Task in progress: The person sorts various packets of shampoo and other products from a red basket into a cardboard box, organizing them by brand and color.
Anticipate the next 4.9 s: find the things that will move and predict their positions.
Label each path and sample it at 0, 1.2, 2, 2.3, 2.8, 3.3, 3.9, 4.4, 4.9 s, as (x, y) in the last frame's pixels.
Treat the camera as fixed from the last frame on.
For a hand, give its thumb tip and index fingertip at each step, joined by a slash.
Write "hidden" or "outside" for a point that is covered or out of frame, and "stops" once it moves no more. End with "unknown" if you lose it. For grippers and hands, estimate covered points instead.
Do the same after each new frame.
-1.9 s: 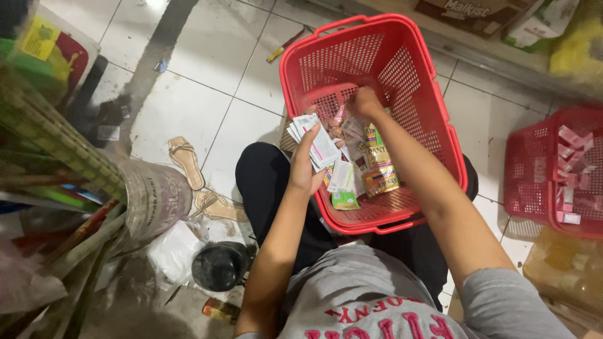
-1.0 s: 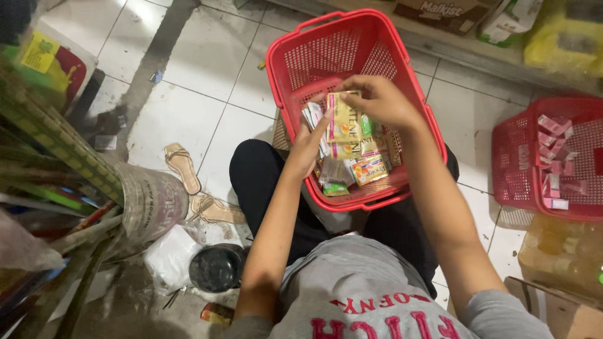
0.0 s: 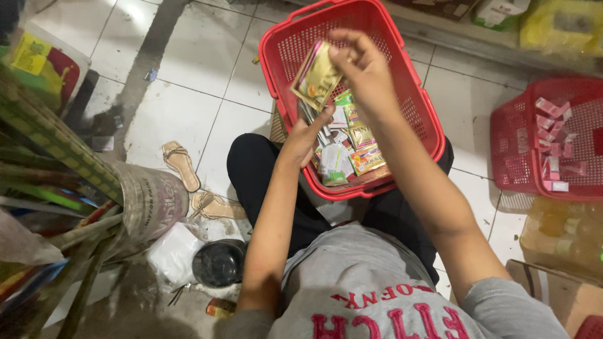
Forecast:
thick stack of Pantene sachets: (315, 121) (302, 116) (299, 116) (297, 115) (308, 117) (320, 118) (319, 116) (327, 115) (330, 117)
gold Pantene sachet strip: (318, 75) hidden (354, 71) (312, 111) (335, 113) (355, 101) (366, 93) (356, 100) hidden
left hand: (328, 112)/(324, 97) (309, 105)/(297, 84) (308, 103)/(297, 86) (310, 104)/(304, 84) (324, 105)/(323, 86) (316, 94)/(333, 87) (320, 100)/(322, 88) (330, 101)/(328, 84) (328, 102)/(341, 101)
right hand: (334, 53)/(333, 38) (362, 149)/(356, 136) (365, 69)/(363, 69) (343, 133)/(334, 123) (360, 98)/(355, 91) (374, 90)/(372, 84) (379, 96)/(392, 75) (369, 106)/(373, 103) (335, 160)/(340, 76)

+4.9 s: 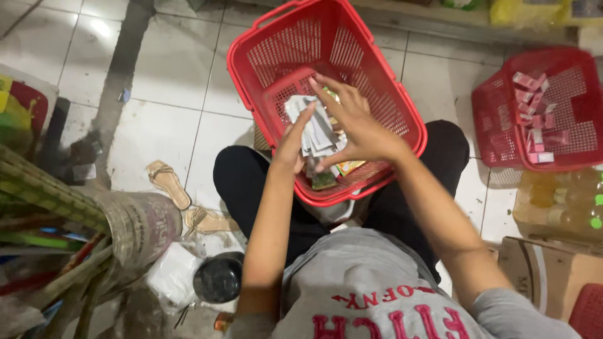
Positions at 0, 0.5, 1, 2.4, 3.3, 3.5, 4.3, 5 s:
thick stack of Pantene sachets: (311, 126) (294, 123) (287, 120) (281, 120) (291, 117) (288, 119) (285, 120) (282, 122)
left hand: (307, 110)/(321, 106) (287, 109)/(302, 99) (276, 105)/(294, 97) (271, 104)/(284, 96) (284, 101)/(295, 93) (278, 100)/(293, 91) (263, 103)/(285, 92) (279, 107)/(287, 98)
right hand: (321, 171)/(315, 85) (333, 119)/(334, 114) (347, 144)/(332, 140) (320, 124)/(312, 107) (295, 92)/(288, 84) (294, 97)/(299, 89) (303, 145)/(298, 131) (320, 68)/(319, 67)

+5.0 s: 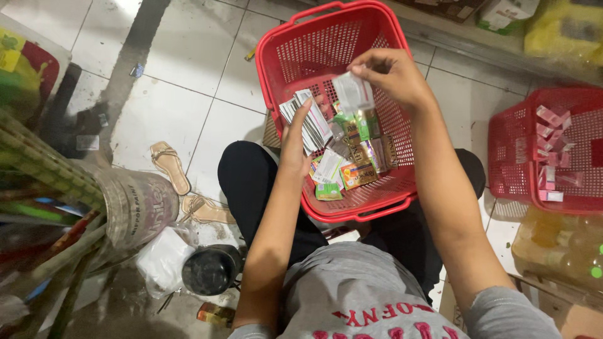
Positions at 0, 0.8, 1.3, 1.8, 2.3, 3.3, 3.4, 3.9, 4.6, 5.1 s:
thick stack of Pantene sachets: (306, 121) (301, 116) (310, 113) (311, 118) (310, 117) (325, 116) (327, 116) (338, 126) (341, 133) (338, 128)
gold Pantene sachet: hidden hidden hidden hidden hidden (371, 91) (354, 91) hidden hidden hidden
green and gold sachet strip: (356, 122) (356, 122) (352, 104) (348, 101) (326, 78) stops
left hand: (306, 105)/(314, 97) (303, 103)/(308, 93) (313, 104)/(310, 85) (318, 106)/(320, 94) (309, 107)/(317, 92) (334, 108)/(340, 93) (333, 104)/(339, 94) (342, 117)/(348, 107) (352, 126)/(354, 112) (345, 124)/(353, 114)
right hand: (354, 71)/(352, 70) (326, 119)/(310, 92) (355, 135)/(334, 107) (358, 113)/(348, 93) (356, 134)/(344, 105) (381, 99)/(383, 91) (361, 104)/(361, 92) (345, 170)/(355, 72) (336, 174)/(347, 83) (382, 156)/(404, 97)

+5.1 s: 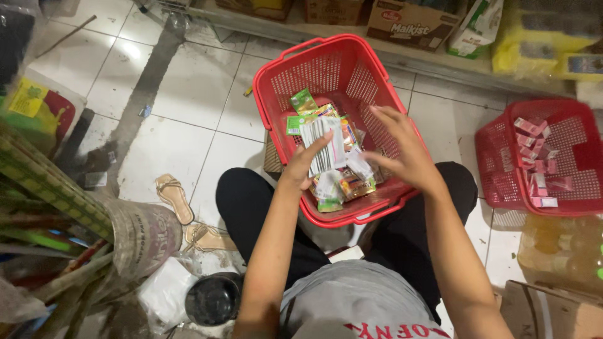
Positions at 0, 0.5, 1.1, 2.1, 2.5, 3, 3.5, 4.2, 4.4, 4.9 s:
red plastic basket of mixed sachets: (339, 128) (339, 128) (367, 117) (412, 146) (411, 151) stops
thick stack of Pantene sachets: (322, 144) (270, 169) (284, 168) (311, 180) (323, 179) (330, 172) (331, 180) (330, 182) (329, 178) (334, 176)
left hand: (327, 139)/(335, 132) (280, 155)/(276, 145) (291, 157)/(295, 145) (323, 167)/(324, 163) (333, 166)/(331, 162) (317, 158)/(328, 154) (311, 169)/(326, 165) (305, 174)/(302, 160) (306, 176)/(303, 160) (310, 181)/(310, 158)
right hand: (362, 165)/(375, 110) (380, 172)/(388, 140) (385, 202)/(379, 193) (390, 200)/(383, 188) (362, 177)/(374, 152) (332, 184)/(336, 163) (326, 192)/(341, 164) (335, 184)/(331, 167) (332, 179)/(333, 170) (332, 180)/(325, 155)

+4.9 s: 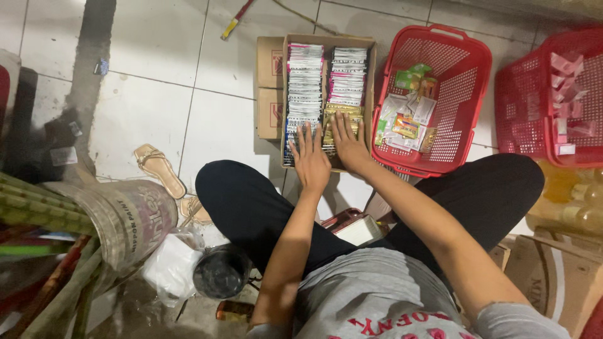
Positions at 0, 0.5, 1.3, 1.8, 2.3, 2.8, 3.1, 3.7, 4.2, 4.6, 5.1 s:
red plastic basket of mixed sachets: (432, 100) (432, 100) (432, 100) (432, 100) (432, 100) (432, 100) (432, 100) (419, 120) (426, 135) stops
left hand: (319, 150)/(317, 125) (327, 151)/(318, 124) (322, 150)/(310, 127) (319, 149)/(311, 129) (320, 151)/(317, 129) (325, 153)/(318, 124) (356, 152)/(351, 123) (396, 178)/(416, 161) (396, 173)/(404, 153) (398, 172)/(403, 151) (425, 166)/(425, 155)
right hand: (342, 144)/(334, 117) (338, 147)/(339, 111) (332, 133)/(325, 119) (335, 131)/(324, 118) (340, 144)/(338, 112) (341, 157)/(350, 110) (405, 147)/(413, 133) (415, 176)/(420, 162) (418, 158)/(418, 144) (417, 162)/(420, 161) (449, 170)/(446, 167)

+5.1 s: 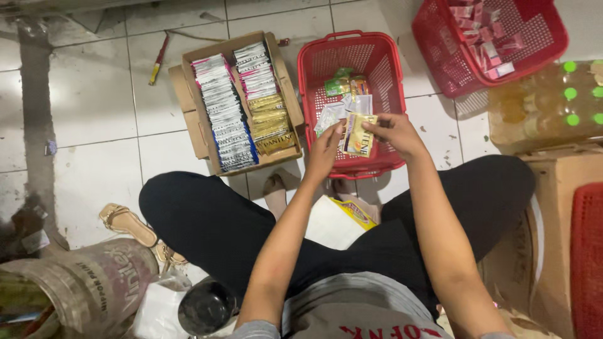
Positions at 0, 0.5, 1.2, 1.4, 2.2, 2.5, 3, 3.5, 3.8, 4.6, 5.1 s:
gold Pantene sachet with white back: (360, 134) (331, 131) (321, 131) (319, 130) (327, 139) (334, 138) (309, 133) (289, 122) (285, 119) (291, 123) (312, 120)
gold Pantene sachet: hidden hidden hidden hidden hidden hidden hidden hidden hidden (337, 130) (343, 116)
left hand: (342, 131)/(343, 120) (333, 130)/(327, 113) (326, 120)/(332, 116) (320, 123)/(321, 111) (320, 115)/(329, 115) (320, 117)/(336, 112) (319, 121)/(310, 105) (290, 102)/(294, 97) (286, 101)/(289, 93) (294, 105)/(295, 97) (325, 111)/(322, 94)
right hand: (366, 127)/(365, 125) (367, 109)/(356, 113) (352, 140)/(353, 132) (357, 143)/(349, 113) (372, 116)/(377, 116) (355, 131)/(362, 130) (371, 109)/(368, 105) (328, 126)/(326, 119) (328, 136)/(332, 131) (340, 135)/(341, 124) (368, 134)/(351, 123)

